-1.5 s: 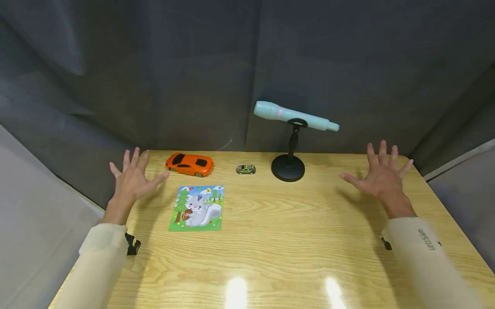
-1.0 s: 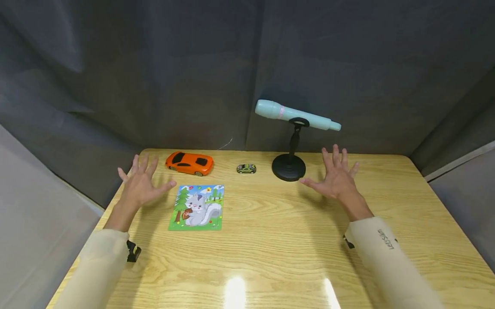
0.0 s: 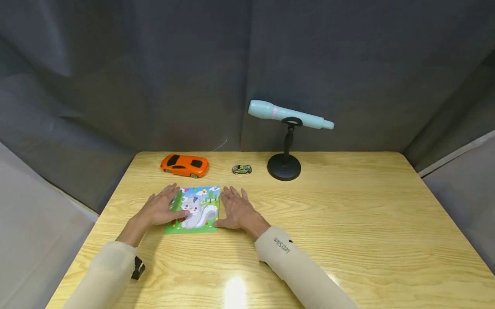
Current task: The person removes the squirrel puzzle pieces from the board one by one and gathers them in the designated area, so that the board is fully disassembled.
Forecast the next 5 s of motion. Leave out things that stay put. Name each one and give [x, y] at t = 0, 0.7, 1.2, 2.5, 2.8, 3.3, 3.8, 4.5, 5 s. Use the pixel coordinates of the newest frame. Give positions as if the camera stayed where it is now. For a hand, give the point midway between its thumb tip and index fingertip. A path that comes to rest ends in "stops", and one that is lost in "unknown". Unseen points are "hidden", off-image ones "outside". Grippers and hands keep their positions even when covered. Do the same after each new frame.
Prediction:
squirrel puzzle board: [193, 209] [206, 210] [233, 208] [260, 212] stops
puzzle piece with sun and small trees: [208, 197] [220, 198] [246, 196] [272, 200] [272, 200] [272, 200] [272, 200] [271, 199] [271, 195]
puzzle piece with sky and squirrel ear: [194, 196] [207, 196] [233, 195] [259, 199] stops
puzzle piece with green treetop: hidden hidden [219, 194] hidden [243, 197] stops
puzzle piece with squirrel tail: [207, 209] [221, 209] [247, 207] [274, 211] stops
puzzle piece with squirrel face: [193, 209] [206, 209] [233, 207] [259, 211] hidden hidden hidden hidden hidden
left hand: [193, 198] [206, 206] [231, 206] [258, 209] [270, 215] [273, 221] unknown
right hand: [226, 205] [234, 211] [260, 210] [285, 207] [288, 196] [282, 196] [282, 199] [282, 196] [282, 190]

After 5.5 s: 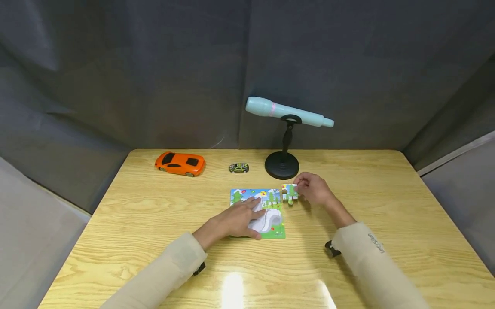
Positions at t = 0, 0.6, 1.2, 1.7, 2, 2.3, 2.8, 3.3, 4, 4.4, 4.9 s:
puzzle piece with sun and small trees: [290, 191] [328, 194] [337, 198] stops
puzzle piece with sky and squirrel ear: [256, 197] [256, 197] [256, 197] [256, 197] [256, 197] [256, 197] [256, 197] [256, 197] [255, 197] [256, 196] [274, 195]
right hand: [302, 185] [338, 188] [345, 192] [332, 187] [307, 189] [287, 190] [269, 194] [267, 195] [268, 193] [269, 192] [286, 190]

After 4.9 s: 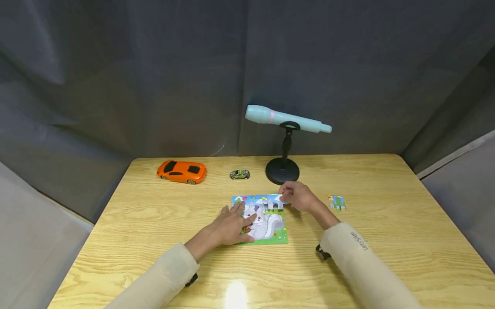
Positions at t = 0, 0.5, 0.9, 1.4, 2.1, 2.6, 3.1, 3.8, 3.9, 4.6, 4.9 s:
puzzle piece with sky and squirrel ear: [275, 200] [302, 193] [315, 196] [317, 200] stops
right hand: [287, 195] [313, 189] [325, 192] [325, 194] [313, 191] [282, 191] [258, 197] [253, 199] [253, 199] [255, 197] [260, 195]

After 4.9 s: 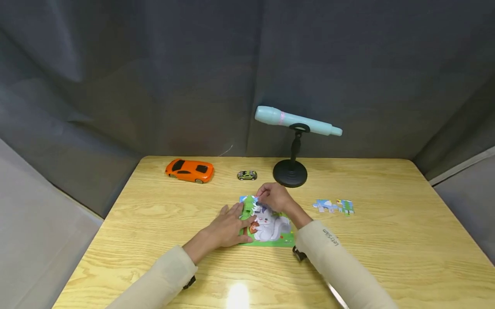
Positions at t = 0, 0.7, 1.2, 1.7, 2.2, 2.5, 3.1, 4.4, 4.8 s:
puzzle piece with green treetop: [251, 204] [281, 203] [301, 204] [305, 205] stops
right hand: [267, 197] [295, 195] [313, 195] [315, 197] [315, 195] [310, 196] [291, 205] [284, 217] [286, 209]

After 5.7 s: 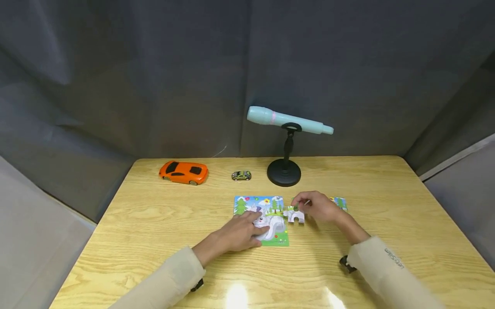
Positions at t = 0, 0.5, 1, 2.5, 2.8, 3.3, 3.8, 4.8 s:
puzzle piece with squirrel tail: [295, 215] [320, 215] [339, 221] [344, 224] stops
right hand: [302, 204] [326, 205] [344, 210] [328, 205] [303, 203] [275, 207] [268, 211] [266, 209]

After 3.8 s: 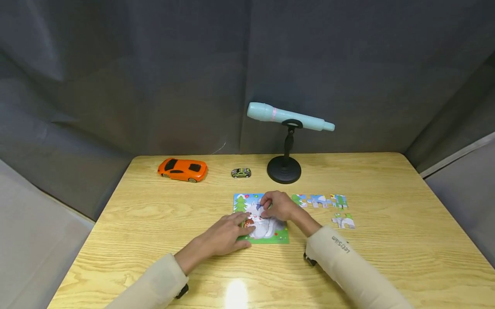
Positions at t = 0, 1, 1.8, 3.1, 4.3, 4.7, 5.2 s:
puzzle piece with squirrel face: [260, 218] [259, 216] [261, 214] [316, 221] [323, 223] stops
right hand: [268, 209] [267, 206] [270, 204] [321, 208] [317, 205] [297, 205] [267, 210]

